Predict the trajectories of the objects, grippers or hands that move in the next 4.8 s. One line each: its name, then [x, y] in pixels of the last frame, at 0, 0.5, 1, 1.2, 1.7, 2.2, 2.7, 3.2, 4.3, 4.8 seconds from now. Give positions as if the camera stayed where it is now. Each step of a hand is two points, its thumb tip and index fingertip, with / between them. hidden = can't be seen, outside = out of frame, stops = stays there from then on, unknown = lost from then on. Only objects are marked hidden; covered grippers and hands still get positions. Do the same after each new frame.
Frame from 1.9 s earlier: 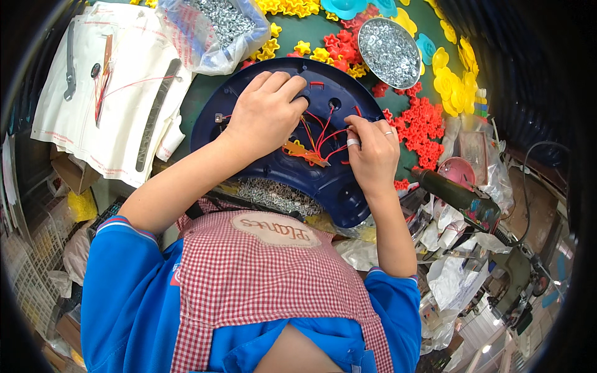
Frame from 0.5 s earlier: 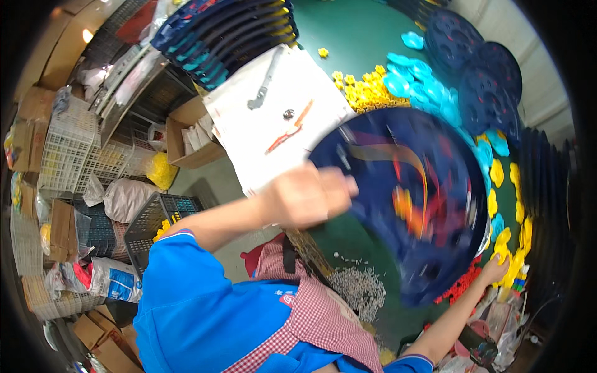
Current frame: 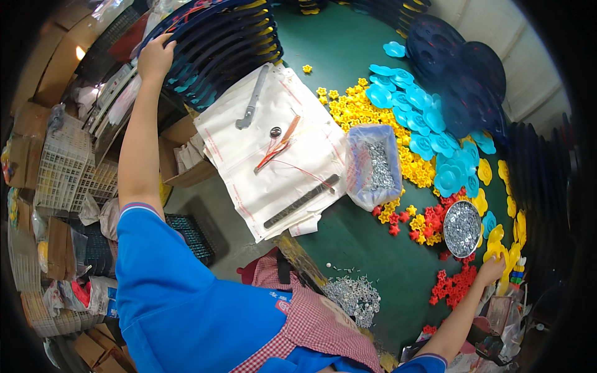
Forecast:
navy plastic toy panel: [471, 95] [471, 95] [471, 95] [471, 95] [477, 123] [424, 251] [402, 261] [402, 261] [388, 260] [398, 271]
yellow plastic flower: hidden hidden [506, 261] [432, 292] [406, 309] [406, 309] hidden hidden hidden hidden
left hand: [173, 39]/[167, 30] [368, 100]/[376, 97] [339, 233]/[359, 226] [402, 192]/[416, 175] [444, 118]/[445, 123] [338, 199]/[348, 176] [342, 215]/[350, 189] [352, 214]/[360, 188] [338, 219]/[342, 206] [398, 189]/[401, 186]
right hand: [495, 255]/[503, 254] [490, 264]/[499, 260] [486, 267]/[494, 262] [408, 309]/[413, 300] [394, 316]/[401, 312] [420, 313]/[443, 299] [398, 316]/[422, 309] [397, 316]/[418, 312] [396, 321]/[420, 316] [442, 301]/[455, 295]

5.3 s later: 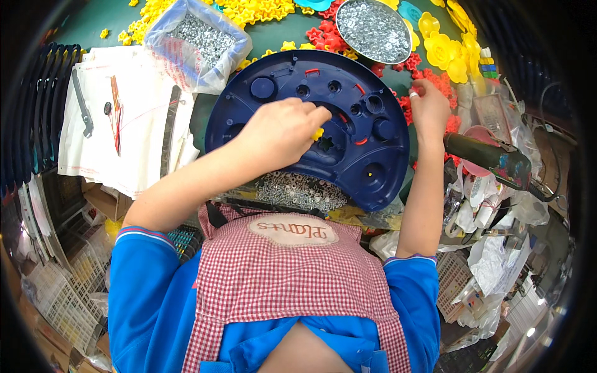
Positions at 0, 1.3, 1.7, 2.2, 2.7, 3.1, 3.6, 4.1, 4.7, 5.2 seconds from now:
small red plastic star: [419, 89] [326, 143] stops
orange circuit board with wires and speaker: [116, 97] [116, 97] [116, 97] [116, 97] [116, 97] [116, 97] [102, 102] [109, 109] [229, 139] [305, 162]
dark electric screwdriver: [490, 159] [490, 159] [490, 159] [490, 159] [490, 159] [490, 159] [490, 159] [486, 165] [390, 216] [404, 221]
left hand: [308, 133]/[317, 117] [280, 195]/[287, 187] [295, 185]/[297, 181] [306, 129]/[304, 125] [309, 134]/[308, 128] [220, 74]/[221, 63] [71, 86]/[68, 83] [69, 52]/[82, 20] [222, 72]/[252, 56] [300, 175]/[309, 173]
right hand: [413, 91]/[419, 82] [319, 189]/[320, 183] [320, 196]/[320, 193] [323, 192]/[324, 186] [335, 155]/[336, 148] [347, 140]/[349, 136] [347, 140]/[351, 138] [478, 172]/[481, 147] [365, 235]/[377, 156] [411, 264]/[418, 160]

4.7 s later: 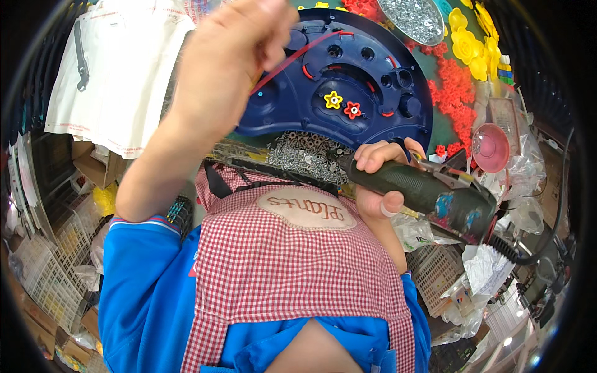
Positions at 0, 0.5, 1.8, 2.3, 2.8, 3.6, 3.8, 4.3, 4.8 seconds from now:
orange circuit board with wires and speaker: [261, 76] [322, 128] [350, 113] [353, 114] [354, 109] [350, 110] [340, 107] stops
dark electric screwdriver: [424, 191] [442, 197] [476, 178] [462, 168] [414, 190] [460, 184] [458, 154] [447, 142] [408, 176]
left hand: outside [321, 140]/[331, 139] [359, 118]/[359, 110] [357, 119]/[359, 112] [337, 120]/[357, 106] [334, 139]/[336, 126] [322, 103]/[323, 93] [321, 102]/[320, 96] [311, 127]/[318, 116]
right hand: [396, 210]/[408, 129] [442, 245]/[454, 139] [475, 213]/[489, 125] [433, 174]/[448, 94] [379, 221]/[404, 136] [469, 243]/[492, 128] [445, 184]/[446, 76] [419, 176]/[426, 71] [375, 194]/[392, 126]

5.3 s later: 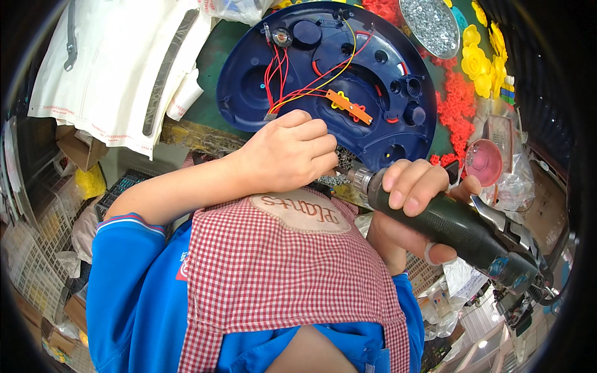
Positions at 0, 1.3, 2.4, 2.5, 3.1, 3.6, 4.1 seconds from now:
dark electric screwdriver: [452, 227] [479, 136] [441, 133] [443, 134] [375, 100] [385, 97] [451, 164]
left hand: [324, 170]/[326, 158] outside [282, 66]/[278, 49] [276, 44]/[272, 31] outside [260, 102]/[251, 93] [281, 123]/[278, 108]
right hand: [449, 280]/[488, 174] [475, 195]/[467, 54] [441, 239]/[442, 27] [438, 235]/[440, 27] [334, 147]/[339, 9] [357, 158]/[348, 6] [453, 259]/[483, 61]

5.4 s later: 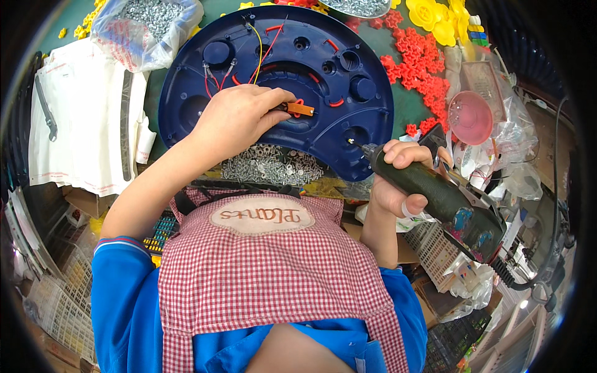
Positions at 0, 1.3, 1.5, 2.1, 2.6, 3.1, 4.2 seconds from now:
orange circuit board with wires and speaker: [293, 108] [296, 108] [295, 120] [276, 119] [283, 118] stops
dark electric screwdriver: [438, 196] [456, 168] [505, 124] [494, 48] [507, 114] [509, 111] [509, 129]
left hand: [282, 116]/[288, 99] [348, 66]/[348, 58] [347, 80]/[352, 66] [363, 19]/[359, 12] [339, 77]/[343, 64] [348, 85]/[351, 72] [344, 96]/[350, 82]
right hand: [422, 228]/[431, 147] [431, 205]/[443, 108] [505, 154]/[502, 64] [505, 63]/[494, 11] [499, 199]/[515, 74] [504, 191]/[512, 71] [505, 203]/[517, 87]

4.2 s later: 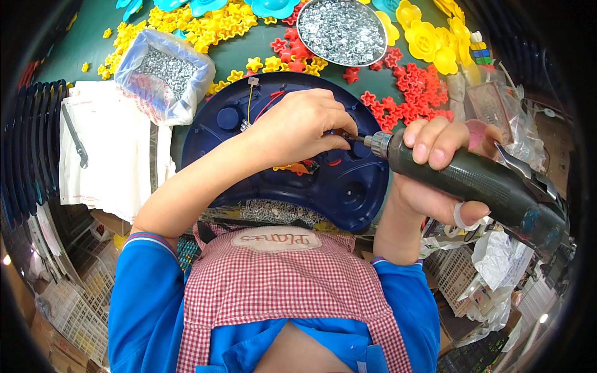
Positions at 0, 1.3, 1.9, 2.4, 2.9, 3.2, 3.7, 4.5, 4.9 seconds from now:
orange circuit board with wires and speaker: [293, 167] [251, 134] [251, 134] [251, 134] [251, 134] [251, 134] [285, 170] [295, 162] [296, 160]
dark electric screwdriver: [478, 186] [464, 169] [460, 185] [451, 186] [442, 141] [483, 190] [453, 187] stops
left hand: [344, 147]/[349, 134] [355, 99]/[352, 95] [335, 152]/[331, 140] [336, 151]/[339, 127] [307, 124]/[307, 119] [283, 138]/[293, 126] [276, 160]/[281, 150] [288, 125]/[282, 119] [273, 123]/[263, 96]
right hand: [482, 248]/[499, 133] [438, 182]/[443, 99] [466, 249]/[479, 122] [455, 238]/[467, 111] [408, 150]/[403, 68] [496, 212]/[470, 139] [354, 175]/[362, 167] [309, 117]/[297, 110] [292, 115]/[287, 107]

